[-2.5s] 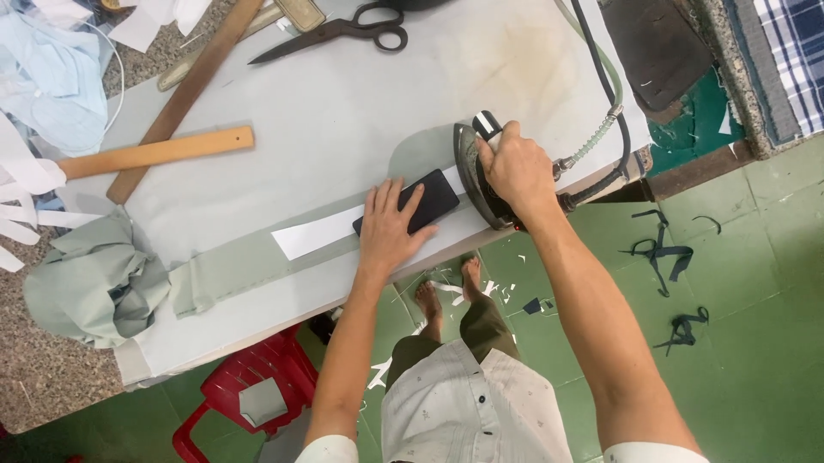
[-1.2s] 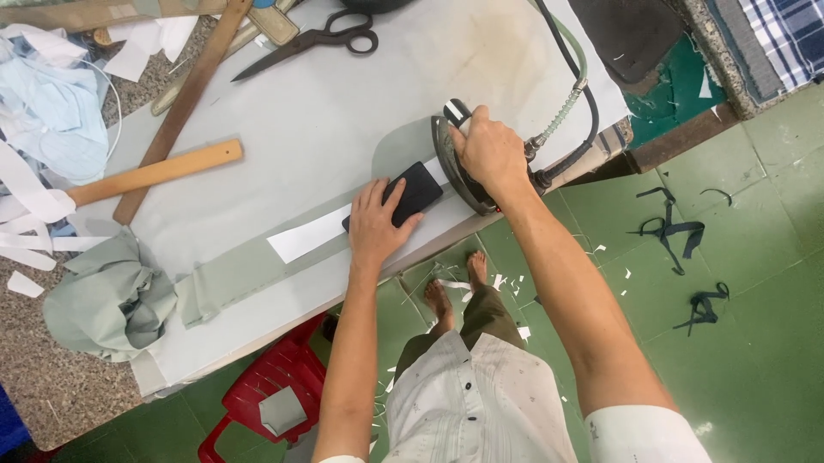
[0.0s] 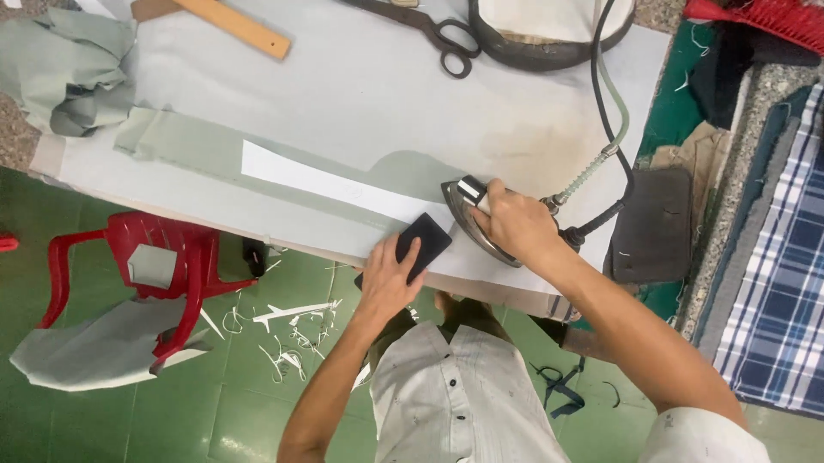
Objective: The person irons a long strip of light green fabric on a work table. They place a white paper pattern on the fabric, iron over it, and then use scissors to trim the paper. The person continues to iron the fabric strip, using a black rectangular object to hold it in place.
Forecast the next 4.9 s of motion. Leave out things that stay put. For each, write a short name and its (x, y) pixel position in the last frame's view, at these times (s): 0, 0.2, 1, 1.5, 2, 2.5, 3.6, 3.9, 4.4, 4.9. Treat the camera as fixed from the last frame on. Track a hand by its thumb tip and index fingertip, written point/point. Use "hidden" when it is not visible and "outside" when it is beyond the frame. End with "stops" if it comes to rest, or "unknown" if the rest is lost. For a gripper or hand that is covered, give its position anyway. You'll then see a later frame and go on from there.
steam iron: (496, 221) (495, 220) (514, 230) (572, 226) (570, 225) (532, 228) (427, 208) stops
black rectangular block: (411, 253) (414, 251) (428, 226) (504, 147) (512, 128) stops
left hand: (424, 269)/(419, 239) (431, 269)/(420, 240) (443, 244)/(431, 215) (511, 176)/(515, 142) (379, 183)/(376, 162) (286, 253)/(289, 230) (323, 207)/(305, 170) (320, 204)/(304, 169) (274, 186)/(247, 164) (301, 202)/(280, 171)
right hand: (475, 210)/(496, 206) (478, 210)/(499, 205) (504, 221)/(527, 218) (566, 258)/(608, 229) (582, 270)/(598, 241) (498, 222)/(523, 195) (389, 215)/(397, 184) (384, 216)/(406, 189) (389, 212)/(413, 200) (385, 212)/(410, 197)

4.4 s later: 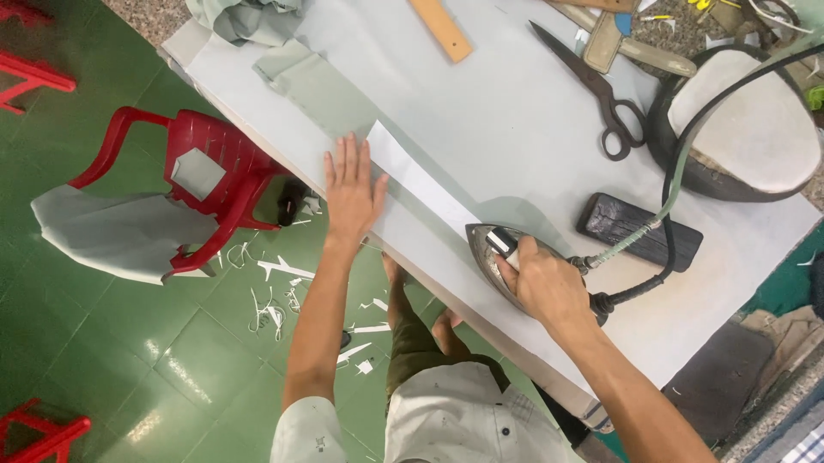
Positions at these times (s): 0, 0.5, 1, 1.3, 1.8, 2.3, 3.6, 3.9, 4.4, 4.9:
steam iron: (519, 266) (519, 265) (517, 263) (517, 263) (516, 261) (481, 225) (489, 234) stops
black rectangular block: (640, 231) (640, 231) (640, 231) (640, 231) (640, 231) (640, 231) (632, 295) (624, 322) (568, 305) (538, 299)
left hand: (391, 177)/(375, 143) (406, 202)/(400, 163) (406, 199)/(399, 161) (407, 199)/(398, 161) (407, 199)/(398, 161) (406, 198)/(397, 160) (402, 199)/(386, 151) (394, 197)/(377, 149) (397, 197)/(379, 151) (381, 196)/(363, 152)
right hand: (502, 260)/(527, 258) (501, 260)/(526, 255) (497, 260)/(526, 252) (500, 258)/(527, 254) (495, 253)/(523, 248) (450, 215)/(479, 209) (588, 333)/(610, 318) (595, 320)/(644, 319) (551, 327)/(557, 286) (504, 271)/(506, 237)

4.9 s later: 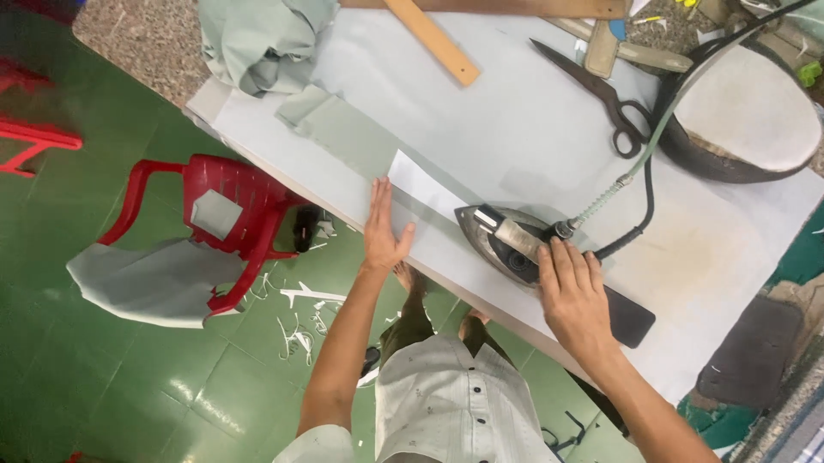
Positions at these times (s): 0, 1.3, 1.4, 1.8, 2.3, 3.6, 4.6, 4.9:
steam iron: (515, 244) (509, 243) (510, 241) (509, 243) (511, 243) (485, 215) stops
left hand: (412, 223)/(390, 185) (410, 271)/(406, 260) (392, 252)/(391, 242) (411, 218)/(399, 187) (412, 214)/(407, 181) (411, 209)/(398, 175) (410, 205)/(397, 174) (412, 190)/(407, 154)
right hand: (542, 281)/(542, 250) (496, 246)/(511, 217) (497, 245)/(511, 219) (492, 238)/(505, 212) (486, 238)/(509, 216) (456, 208)/(483, 197) stops

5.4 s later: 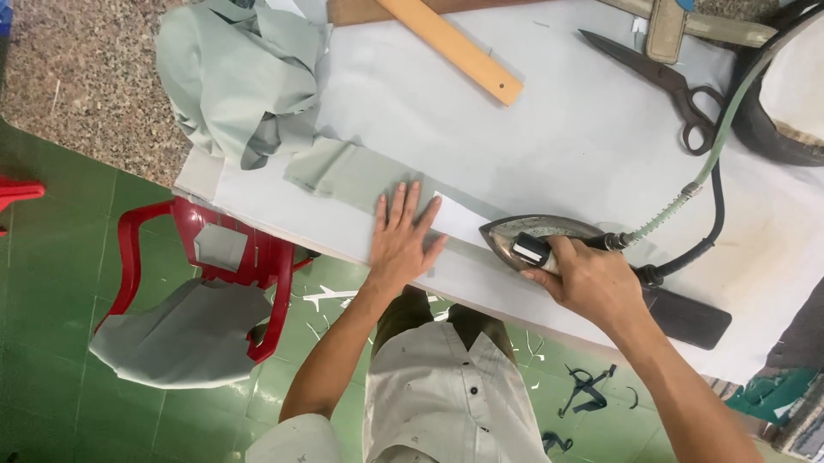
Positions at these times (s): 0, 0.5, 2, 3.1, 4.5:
steam iron: (554, 252) (553, 251) (593, 295) (775, 269) (789, 280)
black rectangular block: (680, 316) (680, 316) (471, 245) (618, 220) (596, 186)
large black scissors: (669, 81) (669, 81) (669, 81) (669, 81) (677, 211)
white paper pattern strip: (461, 223) (461, 223) (461, 223) (461, 223) (557, 267)
left hand: (448, 237)/(441, 198) (453, 262)/(445, 232) (463, 270)/(478, 235) (608, 247)/(625, 214) (477, 232)/(472, 234)
right hand: (530, 274)/(554, 245) (534, 271)/(556, 247) (588, 317)/(610, 305) (775, 329)/(819, 301) (670, 269)/(662, 237)

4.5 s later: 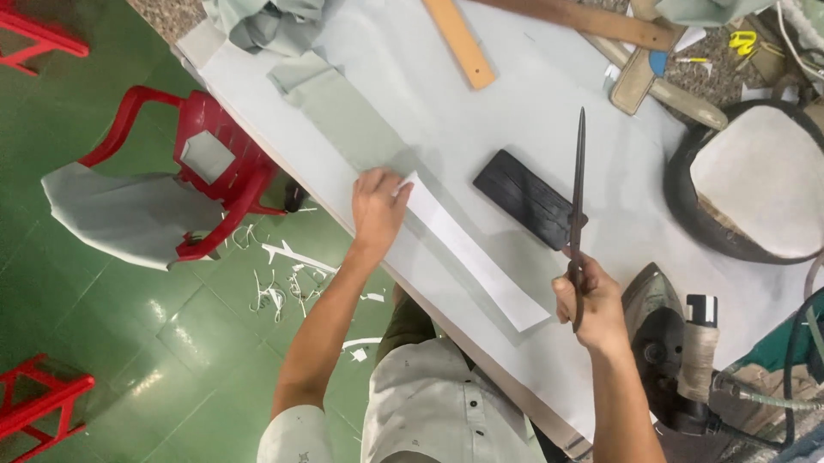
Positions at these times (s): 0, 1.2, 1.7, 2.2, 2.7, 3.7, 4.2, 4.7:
large black scissors: (577, 225) (505, 329) (484, 309) stops
left hand: (410, 192)/(403, 190) (441, 247)/(438, 218) stops
right hand: (554, 276)/(564, 254) (528, 378)/(518, 370) (498, 356)/(496, 352) (494, 356)/(499, 349) stops

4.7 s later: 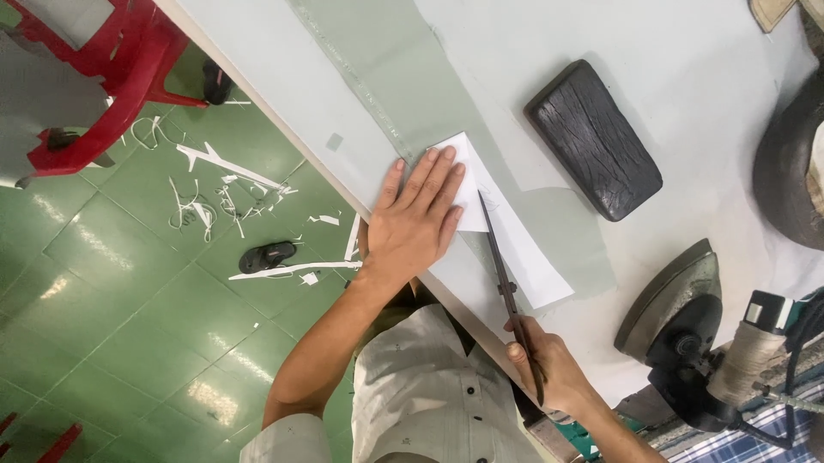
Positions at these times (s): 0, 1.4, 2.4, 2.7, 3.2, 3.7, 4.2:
steam iron: (695, 340) (695, 340) (695, 340) (695, 340) (709, 341) (590, 331) (561, 290)
large black scissors: (506, 287) (589, 239) (701, 42) stops
white paper pattern strip: (500, 220) (489, 215) (455, 183) stops
left hand: (461, 204)/(462, 162) (461, 211)/(461, 166) (520, 188)/(520, 137) (588, 217)/(616, 156) (540, 320)/(557, 295) (493, 283)/(504, 240) (447, 155)/(471, 130)
right hand: (511, 348)/(503, 333) (553, 299)/(546, 273) outside outside (739, 348)/(763, 329) (592, 351)/(619, 325) (551, 303)/(583, 277)

